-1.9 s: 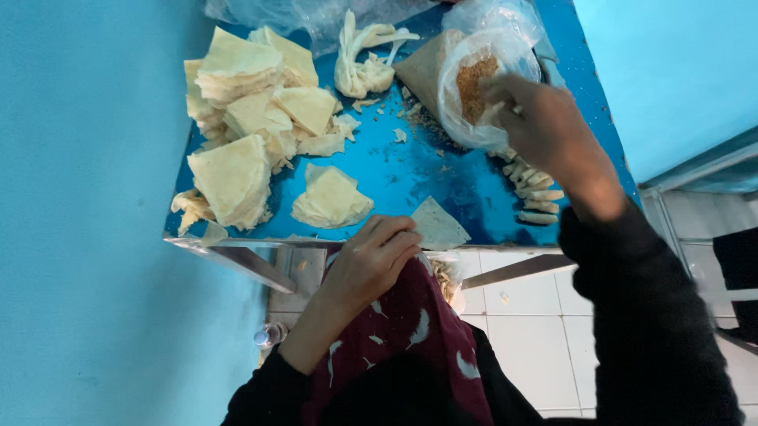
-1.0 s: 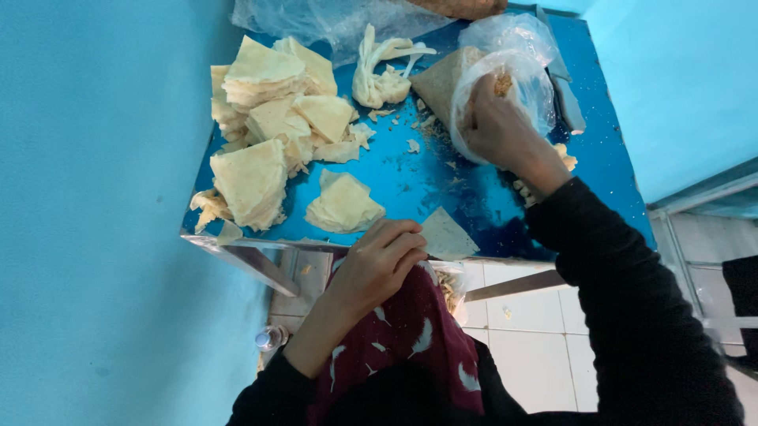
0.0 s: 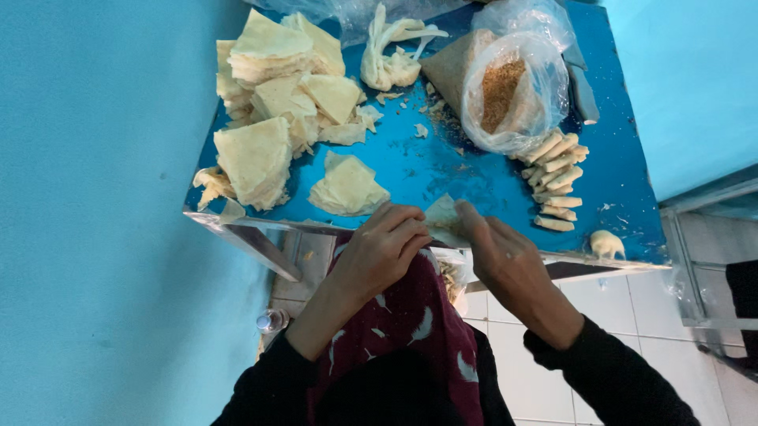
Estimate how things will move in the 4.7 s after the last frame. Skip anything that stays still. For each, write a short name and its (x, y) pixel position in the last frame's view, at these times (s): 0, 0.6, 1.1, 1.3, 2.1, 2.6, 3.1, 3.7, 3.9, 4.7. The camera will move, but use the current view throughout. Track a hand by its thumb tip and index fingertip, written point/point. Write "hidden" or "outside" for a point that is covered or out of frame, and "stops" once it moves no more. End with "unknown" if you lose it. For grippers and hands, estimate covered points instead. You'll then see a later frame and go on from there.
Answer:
left hand: (429, 240)/(422, 231) (422, 243)/(428, 231) (436, 250)/(435, 234) (433, 246)/(440, 233) (435, 231)/(437, 227) (434, 211)/(431, 213) (429, 224)/(433, 215) (451, 235)/(435, 184) (446, 242)/(429, 203) (507, 170)/(505, 151)
right hand: (475, 237)/(464, 202) (480, 244)/(469, 218) (471, 246)/(485, 216) (469, 245)/(485, 207) (458, 225)/(457, 180) (458, 217)/(456, 165) (458, 217)/(455, 179) (477, 258)/(460, 209) (454, 223)/(450, 174) (563, 128)/(558, 115)

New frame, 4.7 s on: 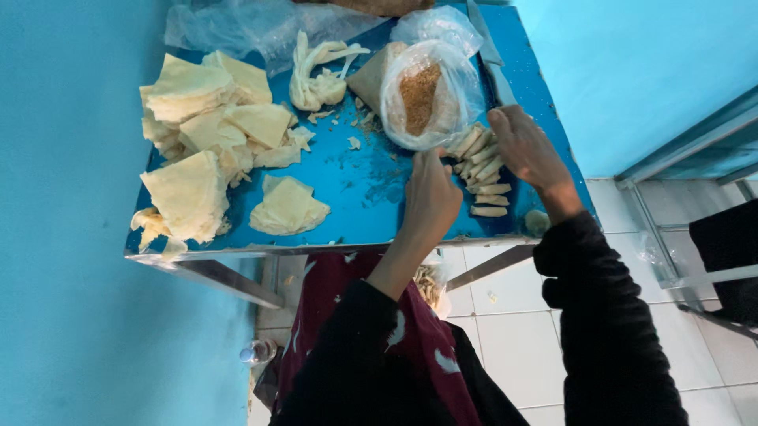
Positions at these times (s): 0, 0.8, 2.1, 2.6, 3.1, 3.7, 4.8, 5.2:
large bunch of pastry rolls: (477, 156) (470, 139) (442, 284) (425, 299) hidden hidden hidden hidden
left hand: (449, 166)/(445, 149) (467, 128)/(458, 120) (406, 275)/(438, 268) (403, 272)/(416, 267) (393, 287)/(400, 289) (468, 229)/(467, 195) (261, 282)/(264, 268) (273, 240)/(265, 217)
right hand: (489, 120)/(484, 109) (484, 110)/(479, 109) (434, 286)/(434, 270) (417, 281)/(416, 274) (461, 289)/(456, 286) (479, 241)/(476, 181) (430, 297)/(423, 285) (320, 243)/(295, 211)

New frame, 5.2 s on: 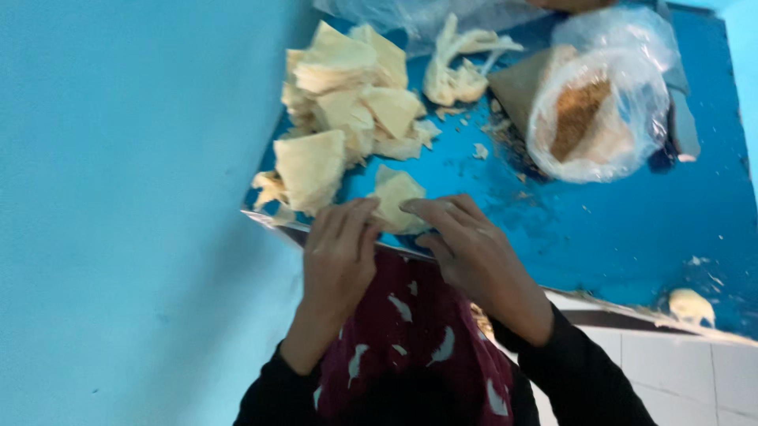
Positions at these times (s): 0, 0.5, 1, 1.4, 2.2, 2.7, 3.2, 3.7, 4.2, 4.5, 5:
thin pastry wrapper: (397, 199) (471, 220) (520, 218) (511, 246) (511, 246) (511, 246) (511, 246) (511, 247) (505, 245) (489, 244) (502, 241)
left hand: (374, 225)/(374, 201) (393, 212)/(389, 187) (491, 218)/(487, 209) (481, 276)/(479, 250) (466, 282)/(474, 258) (477, 284)/(481, 261) (484, 284)/(482, 259) (481, 272)/(477, 257) (473, 255)/(459, 238) (468, 252)/(457, 243) (480, 244)/(468, 241)
right hand: (423, 245)/(410, 206) (495, 188)/(491, 159) (549, 204)/(555, 171) (664, 312)/(643, 282) outside/(731, 331) (558, 242)/(524, 205) (620, 178)/(598, 152) (556, 143)/(569, 111) (579, 156)/(607, 123) (493, 249)/(501, 226) (545, 257)/(537, 223)

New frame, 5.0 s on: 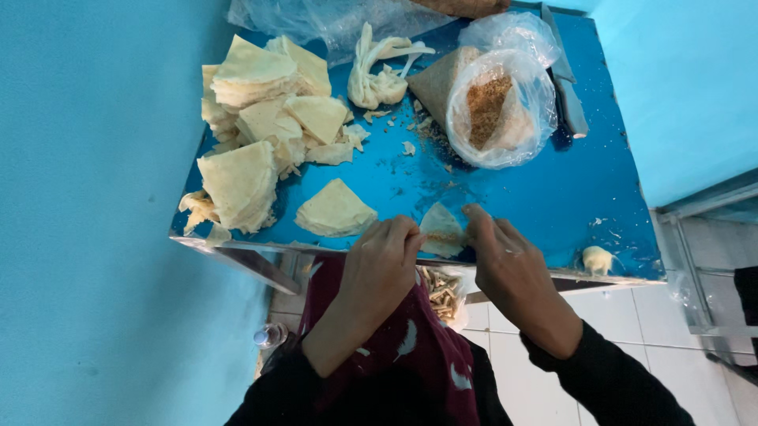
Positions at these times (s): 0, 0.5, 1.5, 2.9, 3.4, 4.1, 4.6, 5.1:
thin pastry wrapper: (442, 232) (442, 228) (438, 219) (429, 205) (512, 202) stops
thin pastry wrapper: hidden hidden hidden hidden (335, 204) (404, 171) (432, 235) (441, 245)
left hand: (423, 238)/(411, 236) (429, 255)/(436, 239) (429, 238)/(426, 231) (399, 211)/(374, 169) (316, 243)/(319, 225) (358, 247)/(344, 212) (420, 273)/(423, 241) (417, 269)/(424, 254)
right hand: (482, 241)/(470, 211) (472, 250)/(466, 208) (452, 229)/(454, 198) (441, 217)/(436, 170) (423, 230)/(415, 207) (432, 165)/(427, 134) (444, 255)/(447, 220) (474, 244)/(425, 224)

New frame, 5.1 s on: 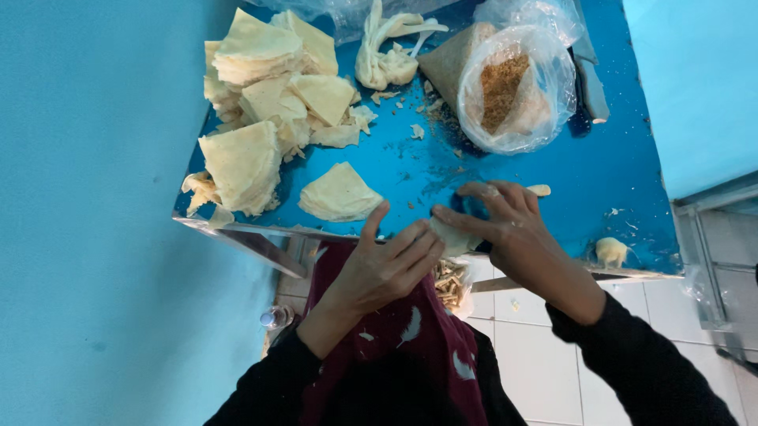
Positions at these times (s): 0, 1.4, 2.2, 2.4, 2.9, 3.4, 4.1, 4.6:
thin pastry wrapper: (454, 234) (454, 231) (446, 227) (451, 227) (449, 227) (445, 220) (442, 211) (445, 229)
left hand: (428, 257)/(435, 243) (428, 253)/(430, 248) (424, 247)/(431, 241) (428, 251)/(434, 238) (438, 250)/(444, 240) (437, 234)/(444, 216) (439, 211)/(430, 200) (429, 248)/(431, 224)
right hand: (487, 234)/(438, 212) (465, 193)/(477, 158) (481, 251)/(464, 227) (474, 261)/(463, 229) (466, 260)/(472, 207) (459, 228)/(459, 169) (465, 221)/(456, 167) (469, 239)/(457, 202)

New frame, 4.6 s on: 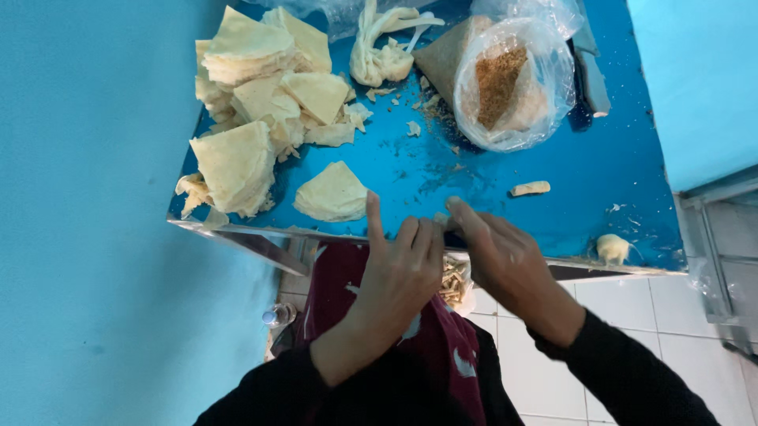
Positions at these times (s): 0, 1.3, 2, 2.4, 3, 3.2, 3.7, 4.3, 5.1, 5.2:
thin pastry wrapper: (445, 227) (526, 172) stops
thin pastry wrapper: (332, 191) (346, 182) (431, 213) (433, 234) (435, 227) (432, 225) (441, 234) (444, 204) (449, 220) (449, 220)
thin pastry wrapper: hidden hidden hidden hidden hidden hidden (436, 235) (333, 191) stops
left hand: (430, 246)/(431, 222) (331, 241)/(334, 204) (419, 227)/(417, 209) (421, 234)/(427, 211) (430, 239)/(424, 213) (428, 236)/(422, 211) (412, 227)/(413, 212) (428, 243)/(433, 219) (421, 254)/(431, 236) (421, 253)/(433, 235)
right hand: (470, 237)/(458, 200) (360, 177)/(360, 141) (463, 210)/(478, 179) (449, 231)/(464, 201) (453, 232)/(467, 204) (447, 240)/(466, 208) (474, 229)/(472, 201) (488, 227)/(480, 208) (669, 284)/(629, 266) (600, 264)/(558, 241)

